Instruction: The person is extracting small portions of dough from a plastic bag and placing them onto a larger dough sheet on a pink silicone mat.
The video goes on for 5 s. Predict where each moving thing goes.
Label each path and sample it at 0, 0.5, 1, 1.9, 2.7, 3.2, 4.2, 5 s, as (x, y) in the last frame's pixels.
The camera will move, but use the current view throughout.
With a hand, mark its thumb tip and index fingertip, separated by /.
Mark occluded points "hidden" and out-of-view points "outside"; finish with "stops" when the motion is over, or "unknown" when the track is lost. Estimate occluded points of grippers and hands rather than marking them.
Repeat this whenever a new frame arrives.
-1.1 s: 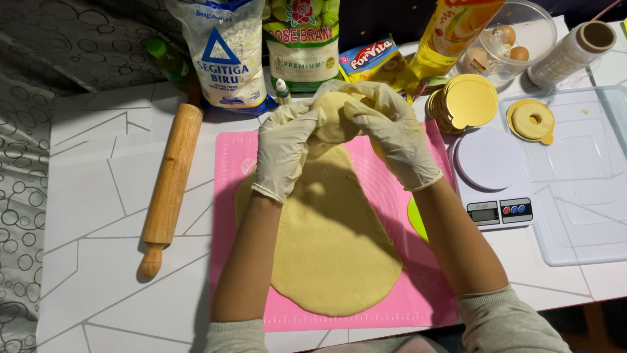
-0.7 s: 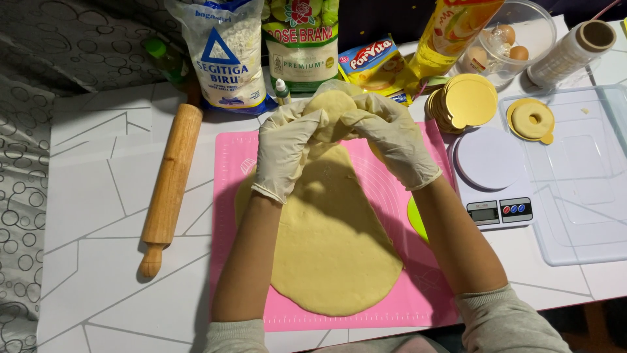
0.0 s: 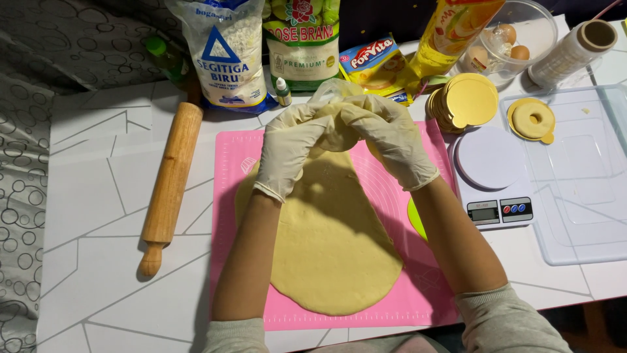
small round dough piece: (336, 126) (326, 116) (331, 120) (341, 126) (329, 150) (314, 147) (318, 180) (338, 208)
left hand: (333, 115)/(329, 106) (322, 102)/(314, 95) (326, 112)/(319, 102) (338, 116)/(332, 106) (282, 97)/(342, 93) (286, 90)/(320, 81) (284, 133)/(337, 129) (322, 152)/(350, 166)
right hand: (331, 114)/(332, 109) (334, 130)/(335, 107) (331, 124)/(334, 108) (344, 109)/(348, 107) (327, 129)/(329, 110) (308, 207)/(315, 149) (335, 207)/(335, 171) (332, 201)/(333, 184)

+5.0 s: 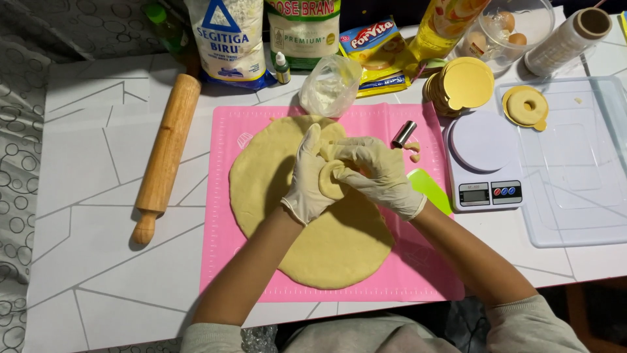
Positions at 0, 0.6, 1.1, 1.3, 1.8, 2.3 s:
small round dough piece: (333, 179) (341, 151) (336, 154) (331, 146) (326, 138) (326, 145)
round yellow paper liner: (468, 82) (468, 82) (468, 82) (468, 82) (467, 79) (344, 171)
left hand: (320, 122)/(346, 138) (347, 153)/(344, 143) (327, 150)/(327, 144) (318, 141)/(320, 136) (304, 126)/(315, 120) (316, 152)/(314, 126)
right hand: (327, 174)/(329, 156) (346, 147)/(348, 141) (344, 148)/(347, 148) (372, 131)/(376, 118) (455, 102)/(467, 82) (357, 164)/(351, 147)

